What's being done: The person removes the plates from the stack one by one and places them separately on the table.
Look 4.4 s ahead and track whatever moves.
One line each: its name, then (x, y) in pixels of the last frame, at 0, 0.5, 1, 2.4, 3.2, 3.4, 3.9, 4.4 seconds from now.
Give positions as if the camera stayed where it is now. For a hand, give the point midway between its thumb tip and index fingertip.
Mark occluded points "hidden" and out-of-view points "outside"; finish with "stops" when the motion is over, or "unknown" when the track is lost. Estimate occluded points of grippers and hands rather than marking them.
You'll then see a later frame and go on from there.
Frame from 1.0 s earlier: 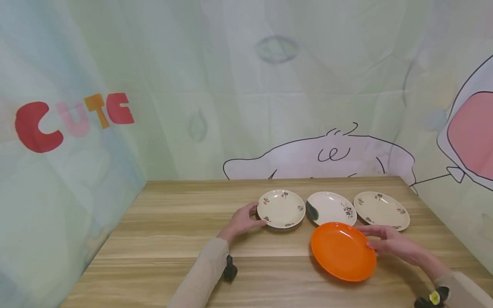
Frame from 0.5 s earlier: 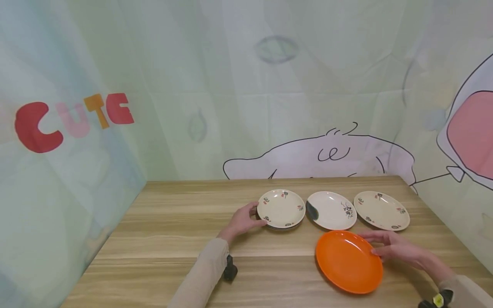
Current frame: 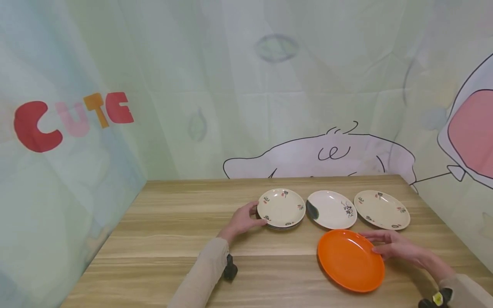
right hand: (353, 240) (354, 242) (349, 225) (296, 206) (293, 208) stops

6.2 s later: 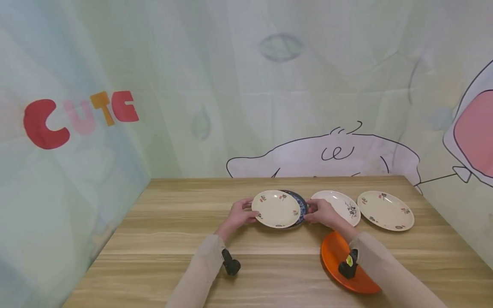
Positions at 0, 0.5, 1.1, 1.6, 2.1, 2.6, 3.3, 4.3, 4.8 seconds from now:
small cream floral plate: (276, 209) (272, 207) (261, 201) (246, 199) (231, 199) (222, 202) (231, 208) (234, 210) (234, 211)
left hand: (247, 204) (243, 203) (233, 199) (218, 198) (203, 198) (195, 201) (203, 207) (207, 212) (208, 212)

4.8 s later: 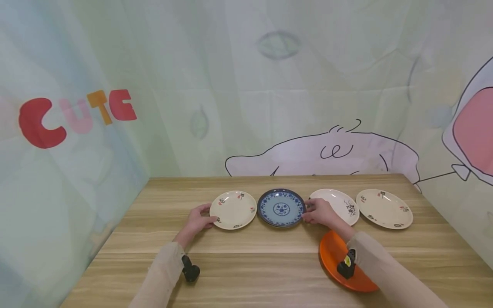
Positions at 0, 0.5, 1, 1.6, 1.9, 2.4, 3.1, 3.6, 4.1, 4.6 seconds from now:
left hand: (206, 210) (201, 204) (220, 197) (244, 201) (249, 203) stops

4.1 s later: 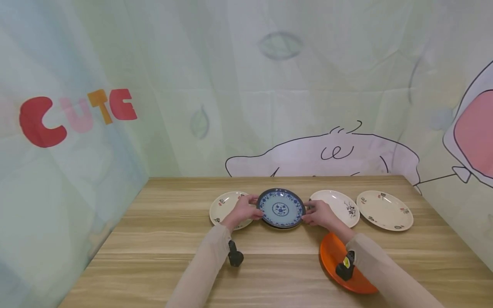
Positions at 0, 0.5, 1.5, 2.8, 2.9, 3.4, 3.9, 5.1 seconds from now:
blue patterned plate: (280, 208) (280, 207) (271, 204) (216, 199) (212, 199) (196, 203) (184, 206) (184, 211)
left hand: (253, 204) (252, 204) (243, 199) (187, 200) (183, 201) (167, 207) (154, 212) (154, 218)

